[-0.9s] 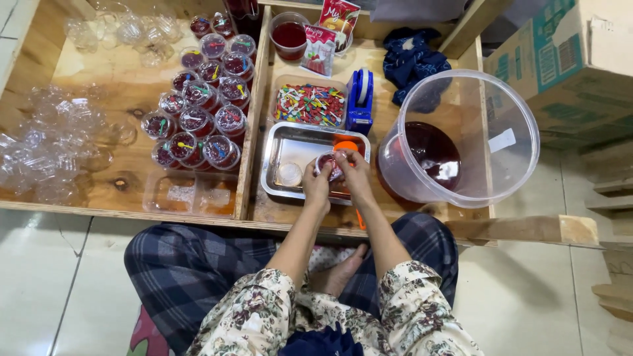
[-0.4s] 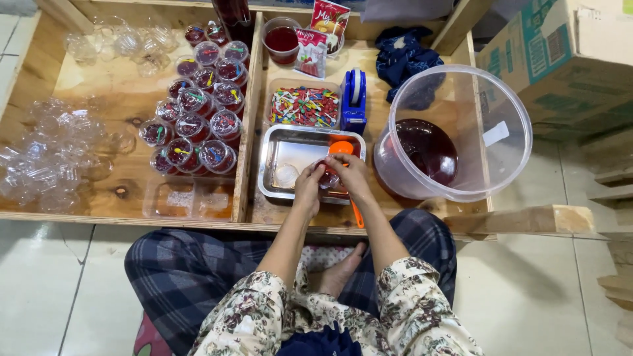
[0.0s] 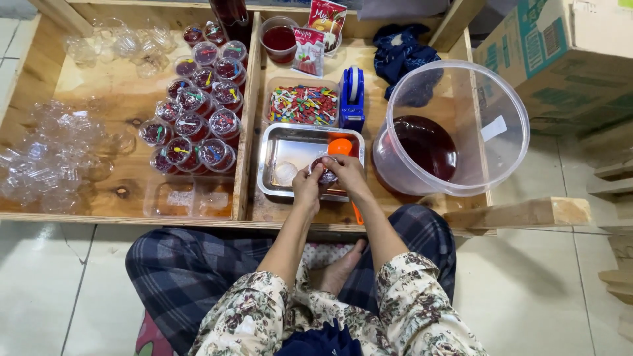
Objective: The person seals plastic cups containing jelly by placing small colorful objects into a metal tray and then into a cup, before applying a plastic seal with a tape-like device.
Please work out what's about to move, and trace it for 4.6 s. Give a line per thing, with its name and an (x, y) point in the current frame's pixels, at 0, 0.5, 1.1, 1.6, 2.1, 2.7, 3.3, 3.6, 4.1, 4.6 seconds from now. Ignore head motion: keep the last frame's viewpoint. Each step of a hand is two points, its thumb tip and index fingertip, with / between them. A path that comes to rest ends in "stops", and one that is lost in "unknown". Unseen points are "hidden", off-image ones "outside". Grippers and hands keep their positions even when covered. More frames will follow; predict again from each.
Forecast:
clear lidded cup of red jelly: (324, 172) (329, 171) (327, 174) (328, 176) (320, 171) (300, 159) (299, 160) (295, 159) (261, 164) (240, 168)
tiny yellow plastic spoon: hidden hidden hidden hidden hidden hidden hidden (327, 122) (253, 160) (234, 169)
left hand: (320, 162)/(314, 165) (325, 164)/(316, 164) (324, 165)/(312, 163) (328, 168)/(323, 165) (316, 161)/(314, 156) (296, 155)/(290, 148) (294, 158)/(288, 152) (290, 157)/(284, 151) (254, 163)/(249, 157) (234, 169)/(231, 163)
right hand: (324, 159)/(325, 159) (324, 156)/(324, 150) (320, 159)/(323, 156) (322, 161)/(324, 162) (324, 146)/(323, 156) (332, 142)/(329, 130) (342, 135)/(330, 130) (331, 127)/(323, 122) (260, 161)/(254, 155) (249, 158)/(244, 150)

